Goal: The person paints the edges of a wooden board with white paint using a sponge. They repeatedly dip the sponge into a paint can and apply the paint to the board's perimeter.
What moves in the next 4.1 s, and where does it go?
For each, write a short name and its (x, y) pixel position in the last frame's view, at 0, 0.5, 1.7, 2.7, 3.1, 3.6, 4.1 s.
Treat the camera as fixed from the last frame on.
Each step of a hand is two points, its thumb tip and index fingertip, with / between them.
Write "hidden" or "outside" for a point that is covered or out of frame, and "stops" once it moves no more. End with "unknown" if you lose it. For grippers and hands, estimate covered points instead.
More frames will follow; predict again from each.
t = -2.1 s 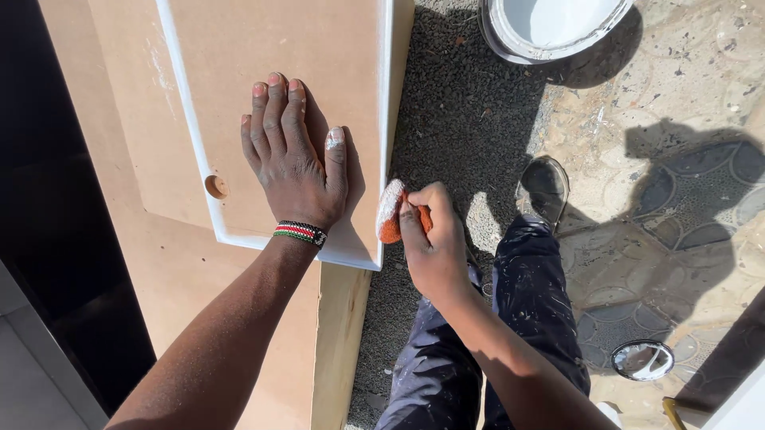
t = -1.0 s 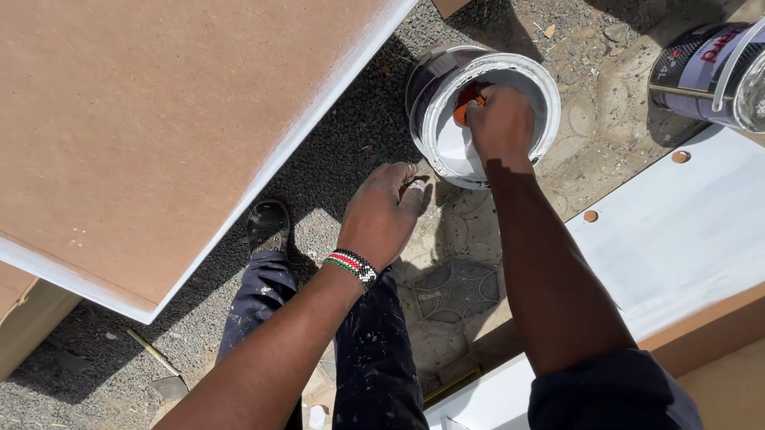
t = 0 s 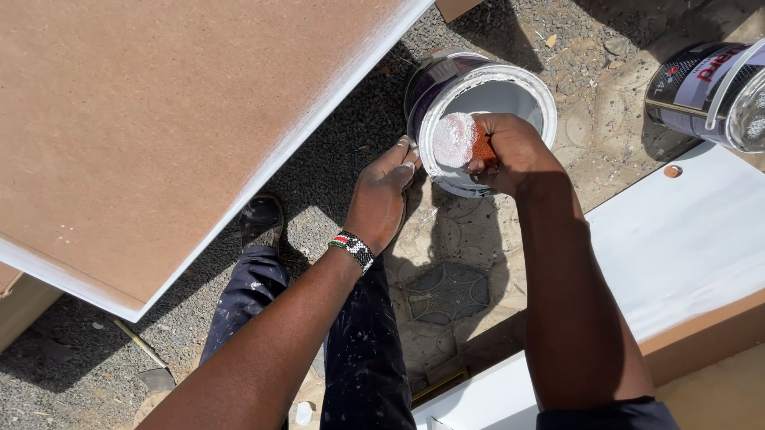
orange paint-covered sponge: (460, 141) (445, 207) (239, 207) (135, 353) (361, 105) (216, 253) (243, 230)
left hand: (417, 162)/(413, 132) (378, 244)/(395, 222) (185, 114)/outside (181, 117)/(140, 6) (171, 120)/outside outside outside
right hand: (465, 136)/(461, 124) (451, 221)/(439, 187) (254, 193)/(233, 185) (161, 341)/(159, 340) (386, 123)/(385, 115) (229, 253)/(224, 231) (266, 201)/(252, 187)

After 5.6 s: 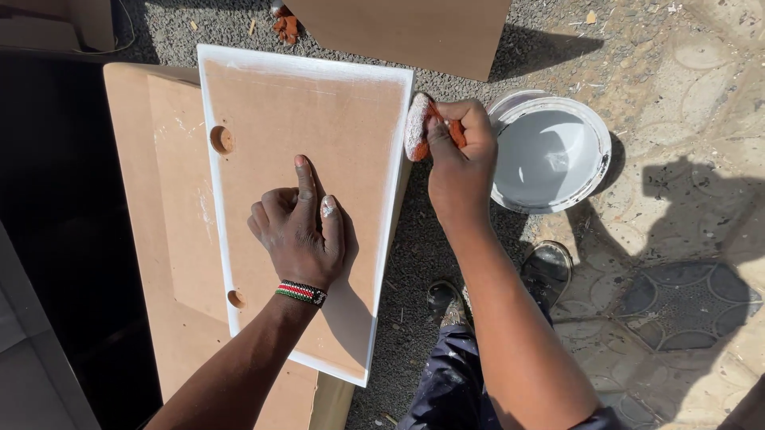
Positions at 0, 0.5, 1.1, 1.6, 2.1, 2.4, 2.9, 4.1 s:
orange paint-covered sponge: (424, 128) (395, 306) (380, 241) (390, 288) (387, 328) (379, 376) (394, 357) (374, 355)
left hand: (327, 202)/(304, 160) (328, 199)/(303, 156) (325, 196)/(299, 155) (338, 198)/(301, 163) (343, 194)/(310, 169) (345, 198)/(316, 184) (343, 195)/(303, 166) (338, 196)/(311, 168)
right hand: (436, 122)/(437, 119) (400, 304)/(404, 301) (383, 252)/(382, 243) (398, 290)/(403, 285) (396, 323)/(397, 322) (389, 378)/(387, 373) (397, 347)/(412, 377) (368, 334)/(356, 346)

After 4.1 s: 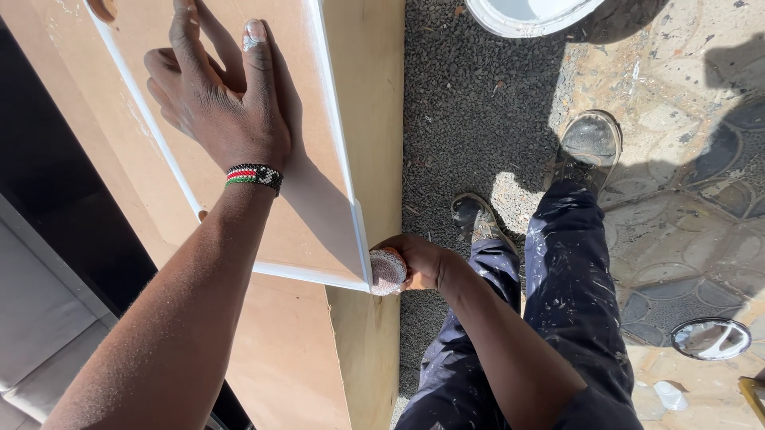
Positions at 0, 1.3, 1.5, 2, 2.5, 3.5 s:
orange paint-covered sponge: (386, 271) outside outside outside (404, 94) outside
white-edged wooden board with two hinge holes: (239, 96) (239, 96) (239, 96) (239, 96) (235, 84) (184, 76)
left hand: (247, 40)/outside (254, 31)/outside (261, 34)/outside (263, 34)/(199, 2) (237, 29)/outside (103, 18)/(71, 2)
right hand: (376, 250)/(364, 265) outside outside outside (387, 52)/(359, 44) outside

